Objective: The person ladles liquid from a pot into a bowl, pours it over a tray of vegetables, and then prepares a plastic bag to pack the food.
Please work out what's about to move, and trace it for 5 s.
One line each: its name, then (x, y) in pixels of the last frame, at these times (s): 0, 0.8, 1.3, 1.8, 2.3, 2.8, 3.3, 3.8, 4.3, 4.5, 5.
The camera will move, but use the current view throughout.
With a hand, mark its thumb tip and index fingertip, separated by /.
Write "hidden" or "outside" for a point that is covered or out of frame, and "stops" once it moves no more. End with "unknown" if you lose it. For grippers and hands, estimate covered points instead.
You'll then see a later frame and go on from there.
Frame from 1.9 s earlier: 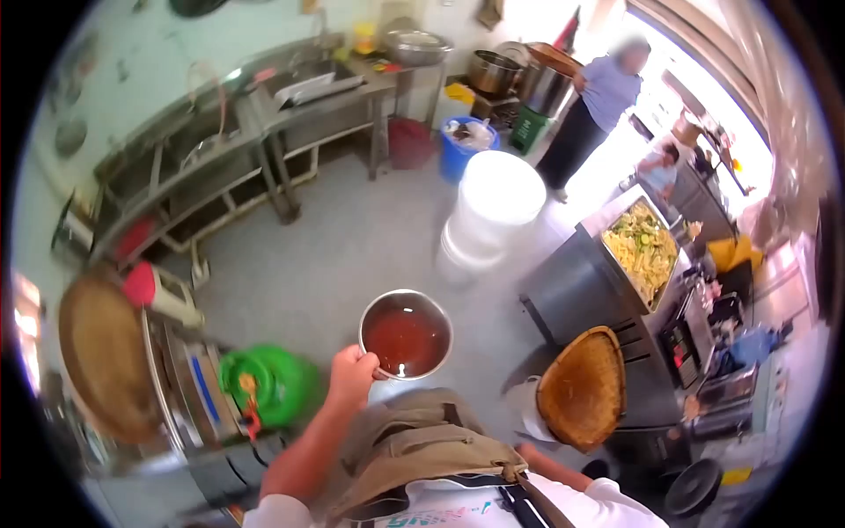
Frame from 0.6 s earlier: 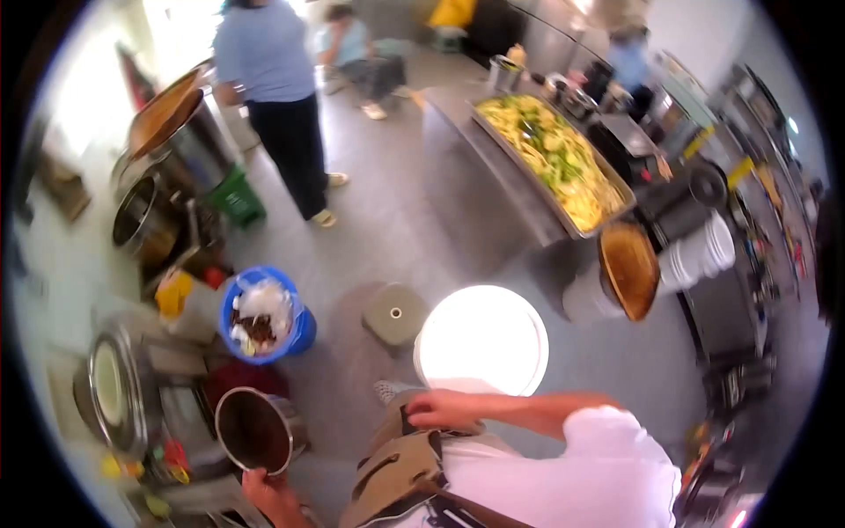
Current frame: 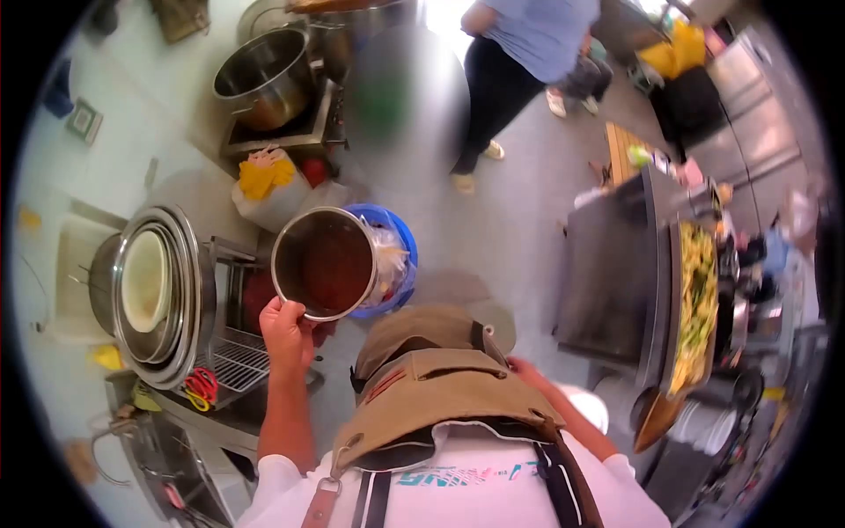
small steel pot of red sauce: (325, 263) (287, 136) (271, 126) (250, 146) (242, 159) (238, 144) (237, 140) stops
long-handled metal ladle: hidden hidden hidden hidden hidden (264, 77) (250, 64) (249, 68) (256, 67) (261, 64) (249, 71)
left hand: (302, 306)/(300, 305) (290, 157)/(286, 153) (276, 146)/(275, 144) (258, 158)/(256, 156) (242, 156)/(242, 162) (238, 148)/(238, 149) stops
right hand: (500, 365)/(503, 361) (418, 89)/(423, 95) (317, 81)/(320, 85) (248, 77)/(252, 78) (293, 86)/(296, 84) (278, 74)/(279, 69) (270, 61)/(273, 57) (260, 67)/(264, 68) (274, 69)/(277, 66) (278, 70)/(282, 67) (257, 71)/(256, 72)

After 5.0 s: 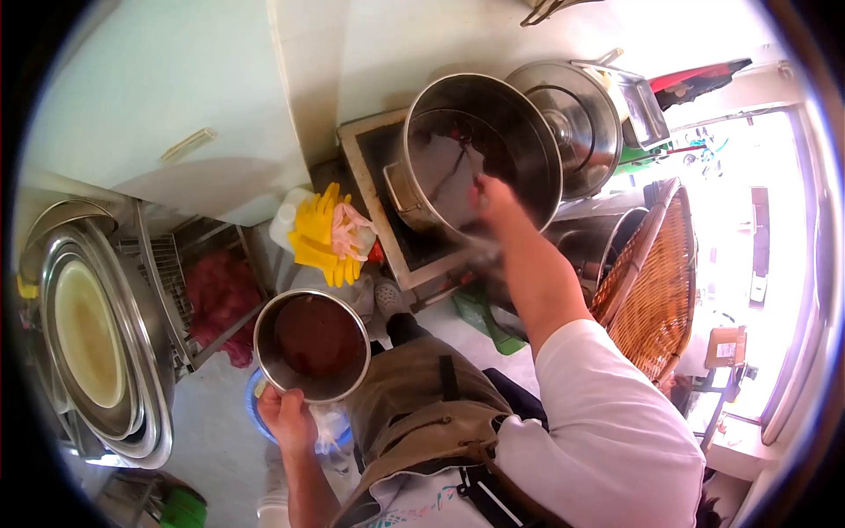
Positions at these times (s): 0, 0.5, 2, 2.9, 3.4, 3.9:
small steel pot of red sauce: (312, 346) (314, 333) (338, 313) (357, 291) (362, 286) (366, 291)
long-handled metal ladle: (475, 161) (487, 157) (518, 170) (524, 227) (502, 218) (505, 196)
left hand: (295, 396)/(298, 385) (292, 385)/(294, 375) (311, 363)/(316, 352) (327, 337)/(335, 322) (333, 331)/(339, 316) (339, 335)/(345, 318)
right hand: (479, 180)/(476, 178) (474, 198)/(481, 199) (496, 209)/(510, 196) (522, 248)/(521, 238) (490, 258)/(487, 244) (482, 244)/(483, 230)

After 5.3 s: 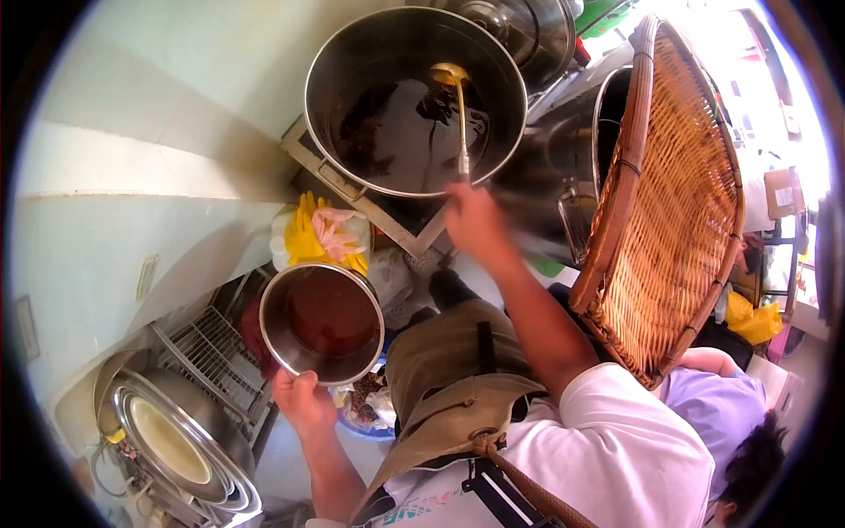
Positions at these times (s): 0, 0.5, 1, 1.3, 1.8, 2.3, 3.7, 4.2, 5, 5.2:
small steel pot of red sauce: (322, 323) (323, 322) (329, 326) (331, 319) (338, 315) (339, 314) (328, 274) (306, 269) (355, 196) (380, 181)
long-handled metal ladle: (462, 135) (443, 171) (473, 140) (470, 138) (463, 145) (472, 154) (459, 185) (432, 180) (585, 78) (623, 80)
left hand: (310, 377)/(308, 360) (312, 378)/(312, 360) (320, 377)/(316, 365) (317, 373)/(320, 358) (321, 366)/(319, 369) (323, 365)/(322, 367) (310, 315)/(311, 320) (291, 296)/(293, 305) (328, 223)/(331, 237) (349, 207)/(353, 218)
right hand: (459, 210)/(455, 193) (456, 215)/(448, 199) (468, 213)/(467, 197) (488, 189)/(478, 174) (466, 187)/(474, 176) (499, 167)/(499, 162) (528, 168)/(504, 179) (554, 149)/(512, 169) (771, 76)/(719, 75) unknown

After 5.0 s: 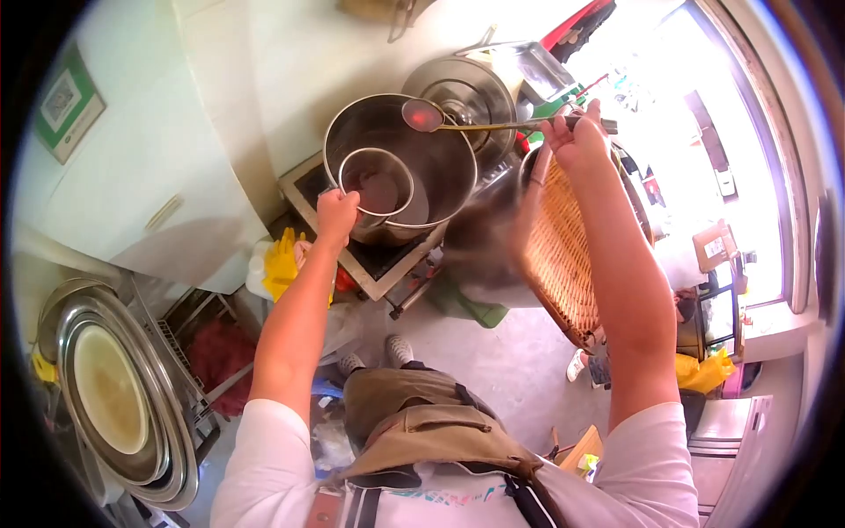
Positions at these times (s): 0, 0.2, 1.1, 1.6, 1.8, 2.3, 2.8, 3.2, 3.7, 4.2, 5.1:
small steel pot of red sauce: (376, 182) (391, 179) (400, 180) (408, 155) (405, 162) (375, 282) (370, 496) outside outside outside outside
long-handled metal ladle: (504, 125) (521, 125) (531, 137) (527, 136) (533, 148) (538, 241) (483, 492) outside outside outside outside
left hand: (353, 197)/(353, 206) (369, 191)/(369, 200) (380, 190)/(379, 199) (389, 166)/(389, 175) (383, 174)/(384, 182) (357, 312)/(361, 315) (381, 504)/(385, 500) outside outside outside outside
right hand: (596, 101)/(571, 113) (609, 100)/(587, 110) (623, 120)/(607, 118) (645, 124)/(629, 124) (654, 125)/(627, 138) (680, 161)/(638, 174) (676, 479)/(607, 460) unknown

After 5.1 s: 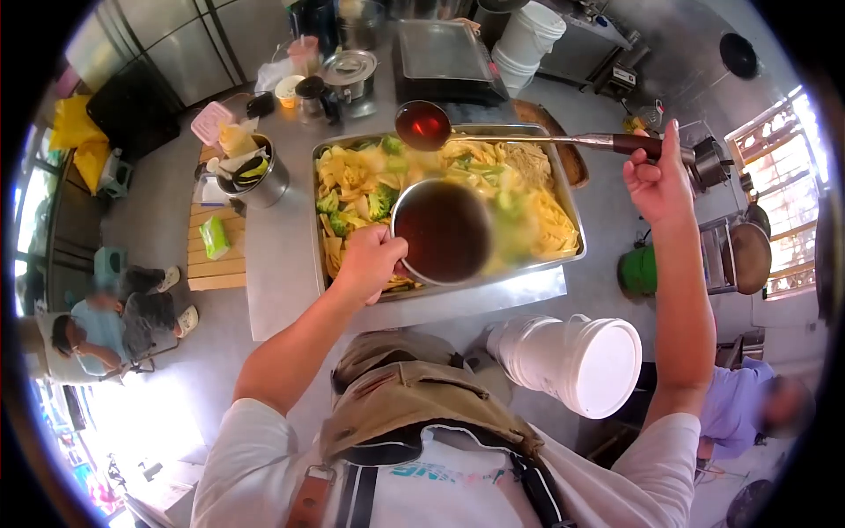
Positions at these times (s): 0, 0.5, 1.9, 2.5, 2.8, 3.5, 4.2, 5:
small steel pot of red sauce: (441, 231) (397, 243) (374, 248) (340, 249) (316, 260) (289, 281) (361, 287) (332, 296)
long-handled metal ladle: (544, 139) (487, 124) (591, 167) (596, 188) (553, 187) (481, 221) (612, 230) (563, 235)
left hand: (402, 247)/(394, 255) (356, 276)/(354, 282) (336, 285)/(334, 290) (304, 288)/(303, 289) (283, 300)/(284, 298) (257, 320)/(258, 318) (322, 324)/(325, 322) (299, 341)/(303, 339)
right hand: (673, 123)/(639, 133) (587, 97)/(559, 112) (678, 180)/(648, 180) (689, 212)/(658, 205) (666, 208)/(628, 202) (611, 230)/(566, 229) (691, 264)/(663, 253) (672, 276)/(639, 259)

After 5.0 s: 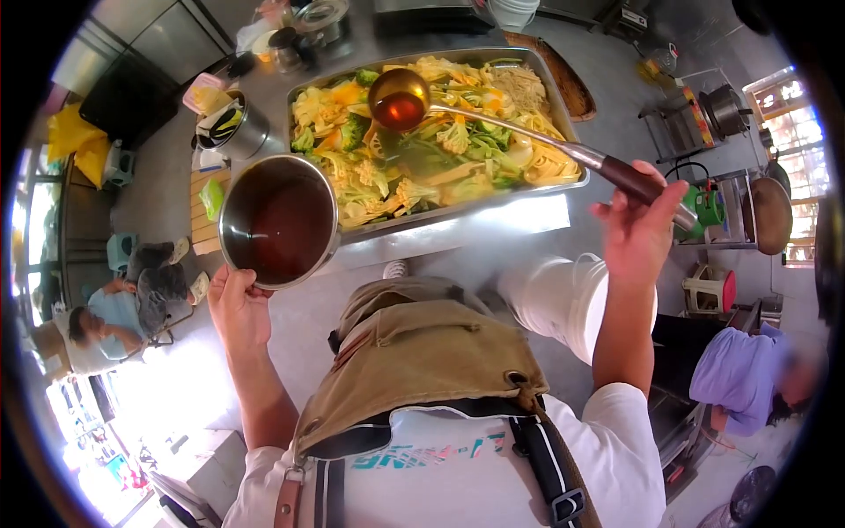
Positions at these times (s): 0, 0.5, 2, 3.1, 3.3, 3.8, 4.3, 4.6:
small steel pot of red sauce: (279, 220) (263, 234) (301, 212) (314, 203) (342, 193) (381, 187) (382, 172) (428, 214)
long-handled metal ladle: (535, 135) (441, 161) (571, 215) (588, 231) (579, 238) (560, 243) (579, 204) (590, 338)
left hand: (248, 270)/(249, 268) (234, 282)/(237, 275) (260, 260)/(265, 251) (273, 249)/(279, 250) (296, 235)/(298, 237) (335, 222)/(335, 225) (337, 182)/(335, 188) (385, 205)/(381, 211)
right hand: (682, 187)/(636, 165) (588, 170)/(532, 165) (681, 326)/(646, 278) (631, 350)/(637, 339) (611, 357)/(621, 350) (565, 341)/(579, 330) (678, 359)/(656, 326) outside/(650, 492)

